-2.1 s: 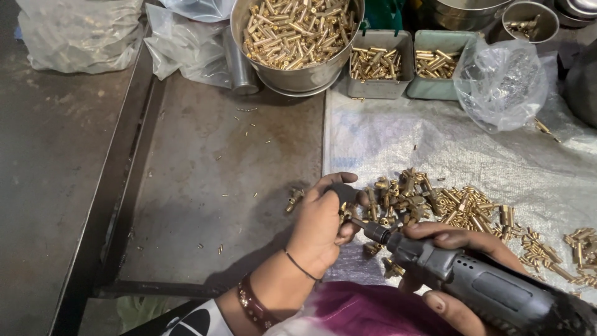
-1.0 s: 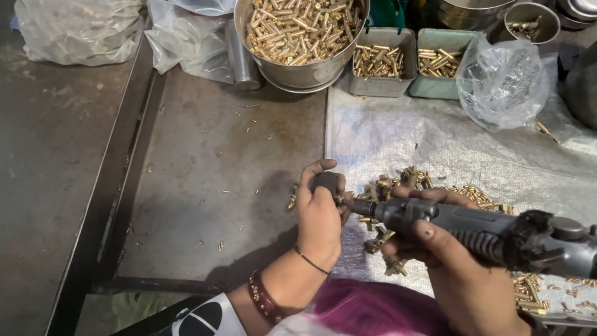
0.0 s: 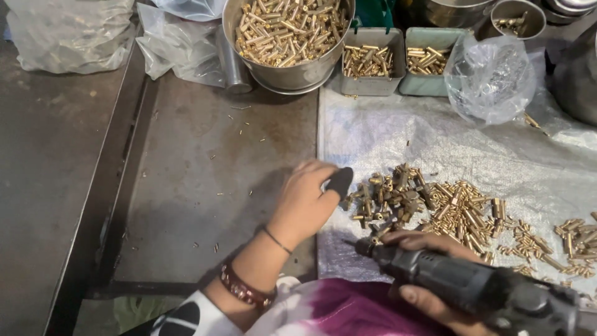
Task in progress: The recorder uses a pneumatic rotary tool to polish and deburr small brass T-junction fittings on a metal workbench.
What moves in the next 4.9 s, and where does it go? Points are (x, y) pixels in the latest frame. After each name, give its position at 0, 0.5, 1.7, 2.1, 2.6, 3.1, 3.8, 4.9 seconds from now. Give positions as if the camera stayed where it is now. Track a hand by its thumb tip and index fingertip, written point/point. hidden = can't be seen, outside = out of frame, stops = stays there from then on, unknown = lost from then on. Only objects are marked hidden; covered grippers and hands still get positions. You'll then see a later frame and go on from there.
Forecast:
grey pneumatic rotary tool: (462, 283) (446, 309) (472, 275) (463, 278) (460, 283) (451, 302) (413, 307) (427, 294)
brass T-junction fitting: hidden hidden (346, 206) (349, 209) (350, 213) (334, 211) hidden hidden
left hand: (332, 188)/(339, 173) (348, 206)/(370, 201) (347, 184)/(359, 180) (345, 190)/(358, 183) (343, 194)/(361, 185) (332, 183)/(345, 178) (359, 218)/(368, 202) (367, 149)/(383, 129)
right hand: (402, 293)/(403, 249) (393, 312)/(395, 268) (417, 279)/(431, 234) (407, 282)/(420, 240) (403, 287)/(412, 245) (399, 302)/(403, 263) (403, 300)/(380, 280) (413, 295)/(394, 270)

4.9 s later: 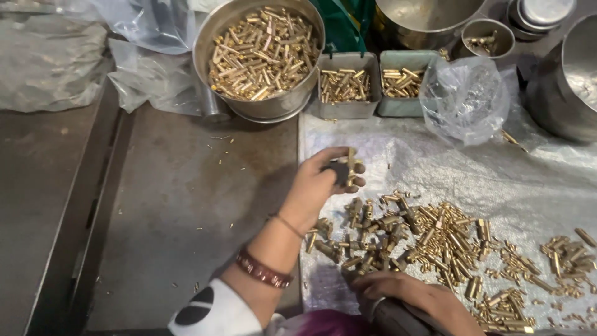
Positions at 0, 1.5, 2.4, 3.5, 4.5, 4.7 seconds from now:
grey pneumatic rotary tool: (403, 319) (493, 297) (440, 331) (484, 275) (451, 332) (452, 331)
brass T-junction fitting: (352, 168) (346, 239) (346, 241) (345, 231) (340, 242) (342, 245)
left hand: (339, 172)/(353, 152) (349, 211)/(368, 225) (362, 220)/(378, 236) (339, 210)/(362, 209) (355, 216)/(371, 235) (358, 220)/(375, 240)
right hand: (389, 321)/(370, 295) (449, 305)/(452, 257) (449, 328)/(421, 307) (455, 286)/(447, 239) (451, 328)/(418, 301) (450, 332)/(418, 302)

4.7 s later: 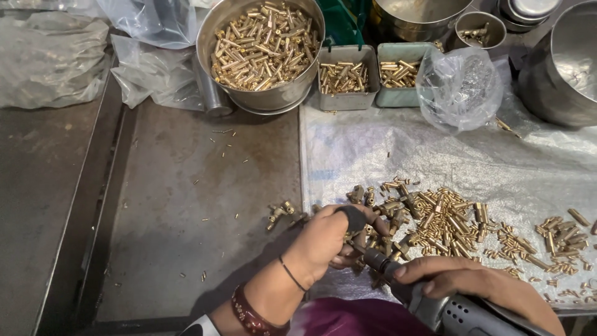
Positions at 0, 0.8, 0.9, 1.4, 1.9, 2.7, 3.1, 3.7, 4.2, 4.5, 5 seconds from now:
grey pneumatic rotary tool: (462, 315) (454, 312) (434, 316) (412, 317) (411, 315) (476, 287) (472, 308) (454, 320) (466, 317) (468, 310) (419, 314)
brass T-junction fitting: (350, 237) (334, 233) (333, 240) hidden hidden hidden hidden hidden hidden hidden hidden
brass T-junction fitting: hidden hidden hidden hidden (351, 191) (345, 232) (342, 241) (342, 243) (342, 247) (343, 242) hidden
left hand: (365, 212)/(382, 232) (330, 214)/(350, 204) (319, 214)/(336, 191) (335, 222)/(358, 199) (359, 199)/(366, 187) (351, 211)/(365, 234) (354, 218)/(373, 234) (354, 218)/(374, 237) (359, 223)/(377, 240) (356, 218)/(372, 236) (317, 221)/(320, 188)
right hand: (460, 316)/(427, 289) (417, 322)/(416, 277) (416, 317)/(395, 284) (396, 317)/(374, 278) (400, 310)/(376, 280) (433, 299)/(439, 252) (431, 312)/(434, 274) (469, 318)/(432, 303) (469, 307)/(432, 293) (425, 319)/(425, 281) (387, 323)/(381, 288)

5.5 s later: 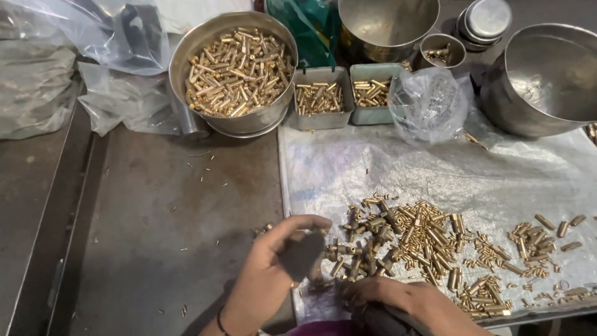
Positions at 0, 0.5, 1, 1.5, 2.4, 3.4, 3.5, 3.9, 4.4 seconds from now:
grey pneumatic rotary tool: (392, 322) (391, 318) (395, 319) (395, 317) (442, 294) (430, 280) (431, 271) (435, 256) (426, 283)
brass T-junction fitting: hidden hidden hidden (316, 204) (319, 238) stops
left hand: (314, 255)/(329, 227) (327, 250)/(335, 235) (336, 220)/(371, 206) (312, 202)/(323, 190) (318, 206)/(339, 201) (310, 223)/(321, 205) (309, 222)/(318, 204) stops
right hand: (376, 321)/(353, 294) (382, 319)/(357, 292) (374, 326)/(354, 290) (382, 313)/(366, 292) (396, 303)/(408, 262) (389, 294)/(395, 253) (394, 282)/(399, 242) (401, 260)/(399, 229) (370, 295)/(379, 250)

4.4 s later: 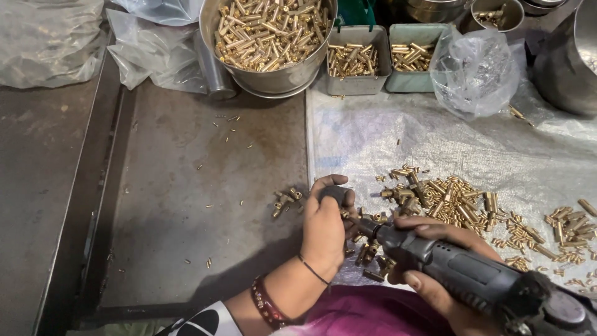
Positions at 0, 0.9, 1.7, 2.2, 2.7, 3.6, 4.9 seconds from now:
grey pneumatic rotary tool: (466, 271) (418, 300) (415, 306) (422, 302) (477, 281) (445, 301) (434, 308)
brass T-junction fitting: hidden hidden hidden (363, 203) (348, 219) (351, 223) (357, 229)
left hand: (336, 199)/(343, 181) (358, 209)/(365, 193) (376, 211)/(381, 195) (369, 187)/(367, 181) (346, 194)/(352, 190) (346, 205)/(359, 193) (352, 208)/(368, 202)
right hand: (402, 278)/(416, 233) (398, 298)/(385, 266) (396, 311)/(379, 267) (399, 305)/(389, 274) (425, 283)/(440, 245) (399, 302)/(415, 267) (403, 306)/(395, 273)

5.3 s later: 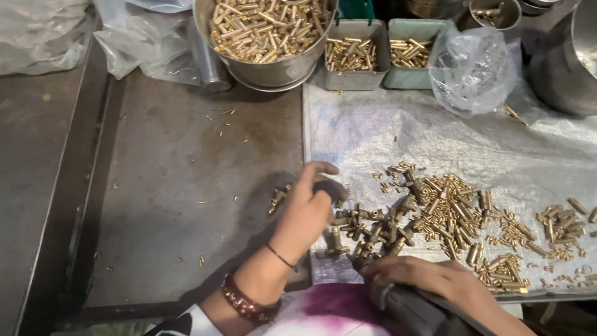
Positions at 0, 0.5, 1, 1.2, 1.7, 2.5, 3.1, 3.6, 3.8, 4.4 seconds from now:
grey pneumatic rotary tool: (420, 308) (418, 305) (428, 303) (428, 301) (437, 291) (460, 274) (445, 280) (412, 308) (408, 310) (406, 308)
brass T-junction fitting: hidden hidden hidden hidden (343, 184) (340, 211) (343, 216) (350, 224) stops
left hand: (325, 197)/(335, 173) (383, 199)/(377, 159) (425, 195)/(414, 179) (427, 200)/(431, 188) (338, 173)/(351, 175) (336, 192)/(344, 184) (336, 197)/(348, 189) (345, 206)/(360, 197) (345, 207)/(362, 200) (348, 209)/(363, 206)
right hand: (398, 314)/(383, 280) (401, 301)/(376, 270) (407, 299)/(378, 269) (408, 299)/(382, 270) (395, 300)/(394, 266) (413, 282)/(424, 243) (395, 291)/(403, 248) (416, 314)/(385, 277) (417, 320)/(380, 275) (402, 327)/(376, 282)

